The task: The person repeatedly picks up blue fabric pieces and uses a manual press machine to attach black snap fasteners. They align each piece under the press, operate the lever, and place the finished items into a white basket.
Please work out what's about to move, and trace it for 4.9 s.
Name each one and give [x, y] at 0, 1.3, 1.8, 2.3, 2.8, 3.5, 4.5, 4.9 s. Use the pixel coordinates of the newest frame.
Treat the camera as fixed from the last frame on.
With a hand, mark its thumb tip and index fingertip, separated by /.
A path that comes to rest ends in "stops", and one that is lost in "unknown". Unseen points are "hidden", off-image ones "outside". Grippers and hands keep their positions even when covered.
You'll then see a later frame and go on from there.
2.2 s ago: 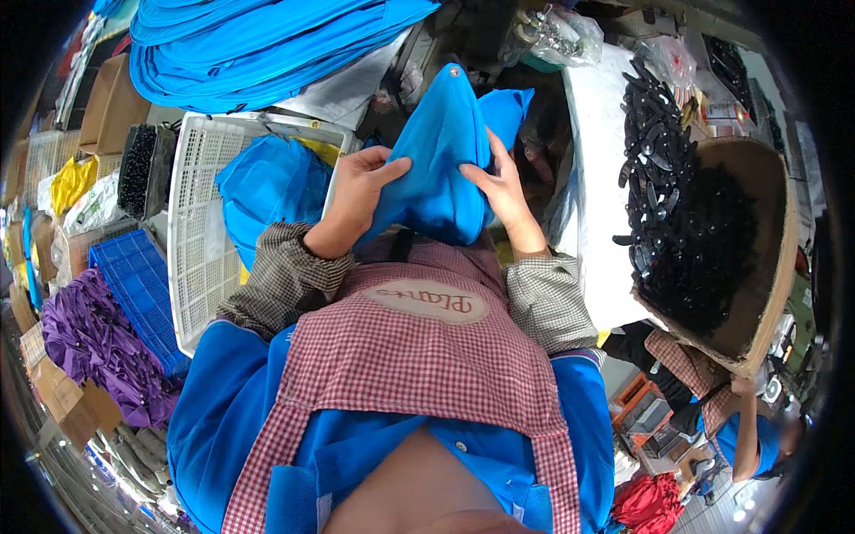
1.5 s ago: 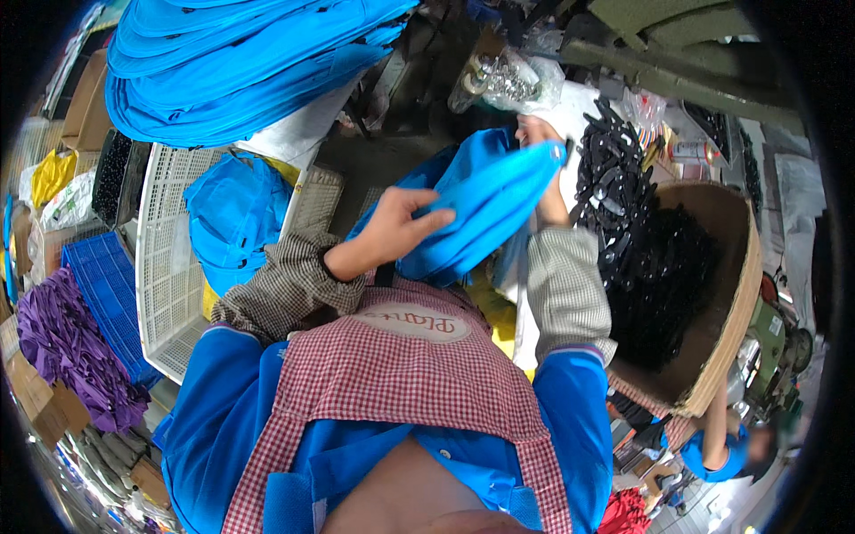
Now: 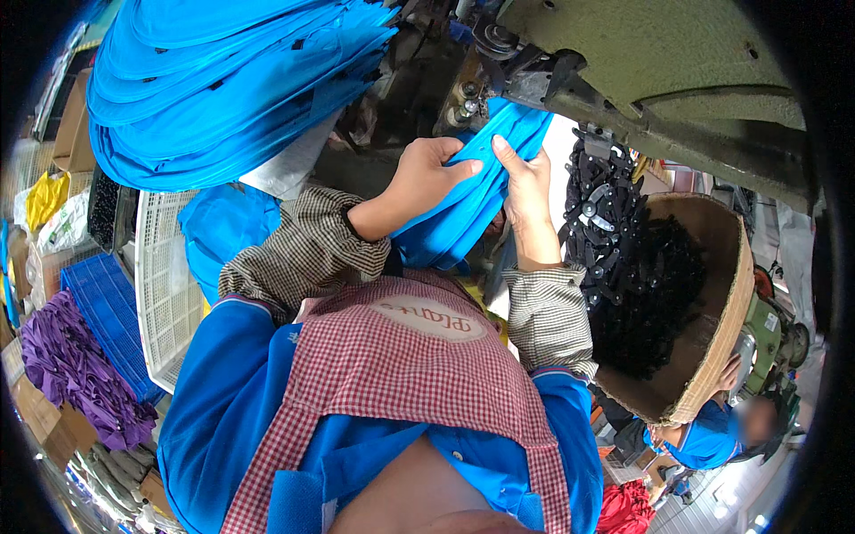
blue fabric canopy piece: [468, 194] [473, 166] [470, 163] [455, 175] [453, 188] [419, 195] [431, 166] [467, 149]
black plastic hinge: hidden hidden [602, 195] [497, 175] [456, 156] [437, 268] [400, 220] [421, 159]
left hand: [478, 168]/[471, 170] [446, 129]/[453, 136] [449, 130]/[455, 136] [458, 133]/[467, 134] [461, 121]/[467, 133] [427, 288]/[424, 276] [438, 134]/[440, 126] [474, 105]/[473, 96]
right hand: [497, 140]/[501, 126] [583, 219]/[586, 215] [590, 189]/[599, 192] [497, 156]/[491, 159] [560, 171]/[531, 187] [501, 109]/[504, 105] [458, 174]/[446, 168] [515, 120]/[503, 117]

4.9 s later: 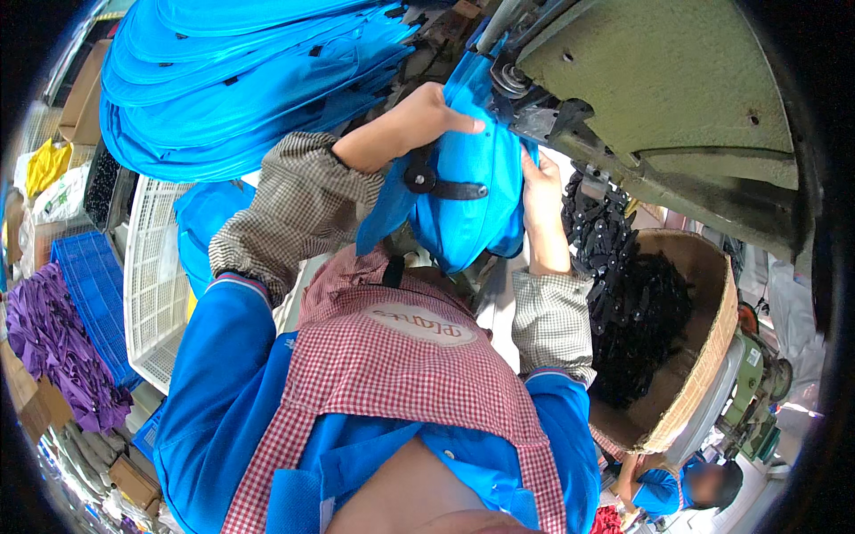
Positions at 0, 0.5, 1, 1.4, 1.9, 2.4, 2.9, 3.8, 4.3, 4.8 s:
blue fabric canopy piece: [468, 174] [467, 165] [458, 162] [458, 162] [454, 196] [403, 197] [399, 271] [456, 262] [445, 202] [446, 195]
black plastic hinge: [422, 179] [424, 175] [447, 184] [459, 181] [451, 177] [403, 261] hidden hidden hidden hidden
left hand: [480, 131]/[480, 122] [475, 126]/[477, 112] [474, 126]/[476, 124] [463, 171]/[471, 162] [462, 170]/[467, 167] [391, 253]/[401, 218] [270, 311]/[276, 304] [474, 254]/[484, 223] [477, 162]/[485, 154] [463, 146]/[465, 146]
right hand: [518, 150]/[506, 145] [508, 140]/[498, 136] [481, 159]/[472, 183] [497, 153]/[503, 176] [509, 135]/[520, 124] [507, 137]/[499, 138] [492, 246]/[466, 237] [490, 227]/[485, 210] [501, 137]/[501, 125] [498, 126]/[486, 124]

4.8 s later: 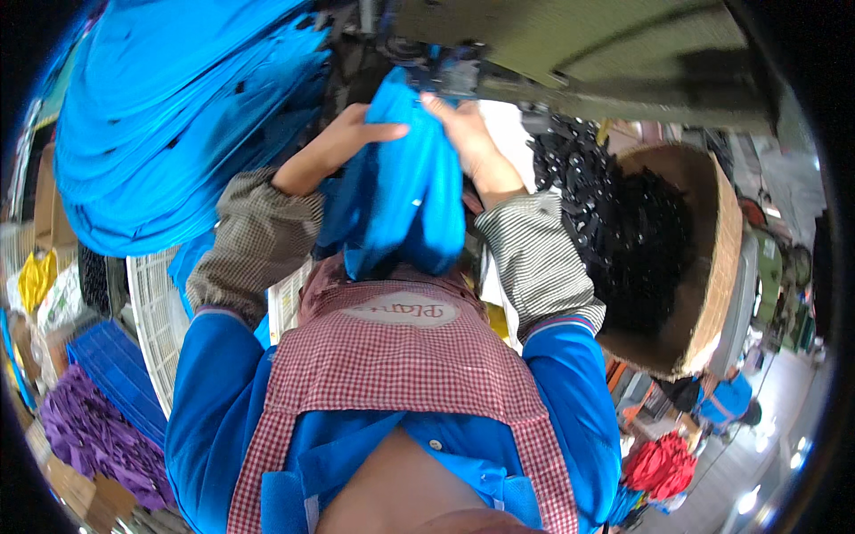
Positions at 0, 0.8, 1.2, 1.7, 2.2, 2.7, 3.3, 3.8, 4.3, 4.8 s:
blue fabric canopy piece: [407, 180] [396, 188] [393, 190] [384, 160] [379, 152] [394, 165] [396, 163] [396, 168] [388, 161] [261, 366]
black plastic hinge: hidden [435, 141] [437, 160] [401, 189] [383, 211] [373, 206] [399, 170] [419, 163] [390, 182] hidden
left hand: [405, 129]/[410, 128] [408, 130]/[412, 134] [401, 127]/[410, 130] [370, 143]/[392, 129] [363, 136]/[393, 125] [409, 139]/[414, 121] [416, 105]/[421, 107] [398, 141]/[400, 125] [370, 140]/[377, 124] [131, 416]/[152, 416]
right hand: [436, 97]/[425, 99] [443, 154]/[437, 130] [472, 147]/[466, 138] [453, 104]/[459, 97] [437, 114]/[432, 115] [414, 157]/[407, 156] [445, 156]/[439, 171] [432, 118]/[438, 145] [482, 172]/[470, 189] [424, 212]/[414, 213]

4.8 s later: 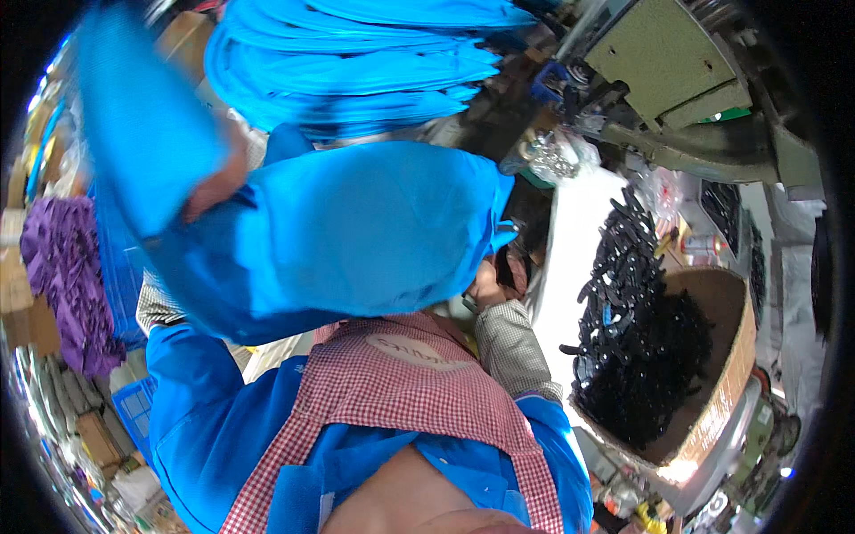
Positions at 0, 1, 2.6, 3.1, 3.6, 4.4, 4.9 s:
blue fabric canopy piece: [334, 234] [164, 294] [265, 331] [297, 373] [291, 386] [313, 356] [121, 339]
left hand: [169, 183]/[191, 197] [62, 299]/[47, 295] [86, 211]/[91, 189] unknown
right hand: [489, 247]/[480, 243] [525, 205]/[510, 199] [566, 304]/[540, 244] [585, 449]/[588, 374] [566, 495]/[581, 419] [574, 411]/[574, 306] [255, 192]/[256, 183]

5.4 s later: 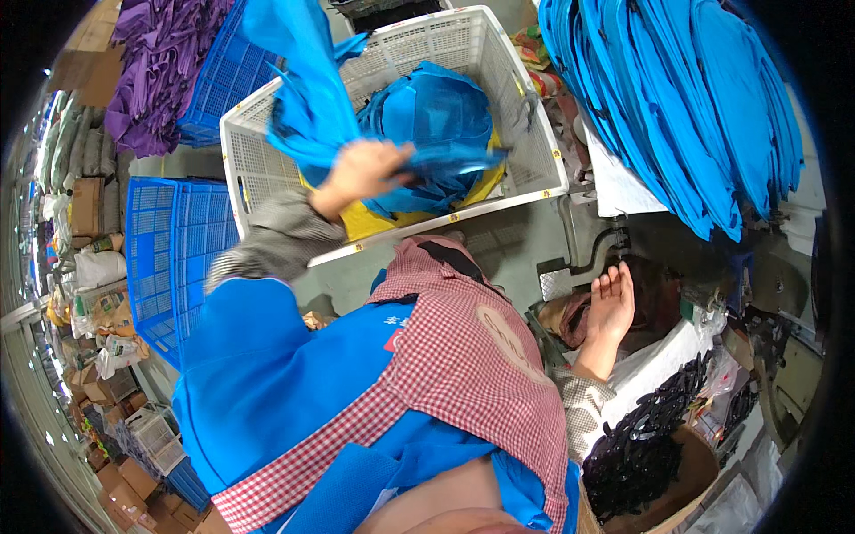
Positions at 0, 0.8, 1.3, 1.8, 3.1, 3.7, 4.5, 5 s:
blue fabric canopy piece: [334, 113] [552, 165] stops
blue fabric canopy piece: hidden hidden hidden hidden [738, 39] [584, 329] [648, 339] [656, 324]
black plastic hinge: hidden hidden [639, 394] [677, 362] [686, 296] [699, 292] [713, 323] [714, 328]
left hand: [403, 174]/[411, 148] [557, 245]/[563, 238] [605, 293]/[609, 286] [679, 345]/[669, 343] unknown
right hand: [627, 276]/[621, 262] [638, 390]/[638, 387] [650, 389]/[645, 393] [683, 361]/[679, 349] [684, 297]/[688, 297] [697, 288]/[699, 292] [721, 304]/[717, 303] [726, 307]/[722, 306]

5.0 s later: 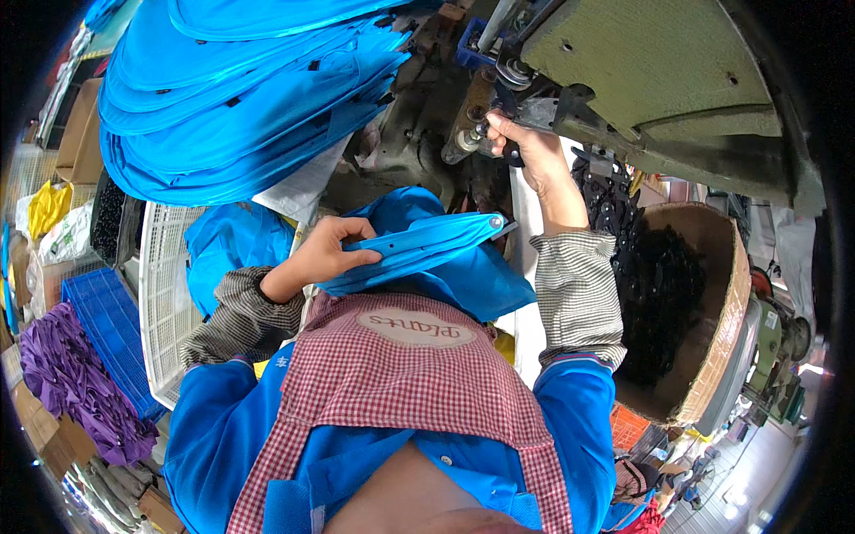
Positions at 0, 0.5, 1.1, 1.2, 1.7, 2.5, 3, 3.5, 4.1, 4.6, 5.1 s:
blue fabric canopy piece: [421, 254] [462, 205] [488, 228] [487, 226] [481, 224] [465, 223] [467, 221] [476, 207] [467, 187] [463, 197] [452, 209]
black plastic hinge: [512, 150] [518, 190] hidden hidden hidden hidden hidden hidden hidden [533, 163] [493, 162]
left hand: [378, 257]/[373, 251] [464, 194]/[458, 196] [479, 184]/[475, 187] [479, 184]/[475, 187] [462, 182]/[459, 186] [457, 182]/[452, 187] [453, 182]/[450, 185] [482, 186]/[482, 185] [486, 141]/[479, 143] [468, 145]/[474, 155] [471, 146]/[479, 155]
right hand: [491, 116]/[493, 118] [483, 181]/[509, 165] [489, 173]/[520, 154] [489, 174]/[519, 155] [487, 183]/[513, 161] [472, 179]/[498, 160] [469, 173]/[497, 156] [501, 160]/[505, 149] [503, 122]/[514, 104] [552, 138]/[534, 131] [494, 146]/[506, 126]

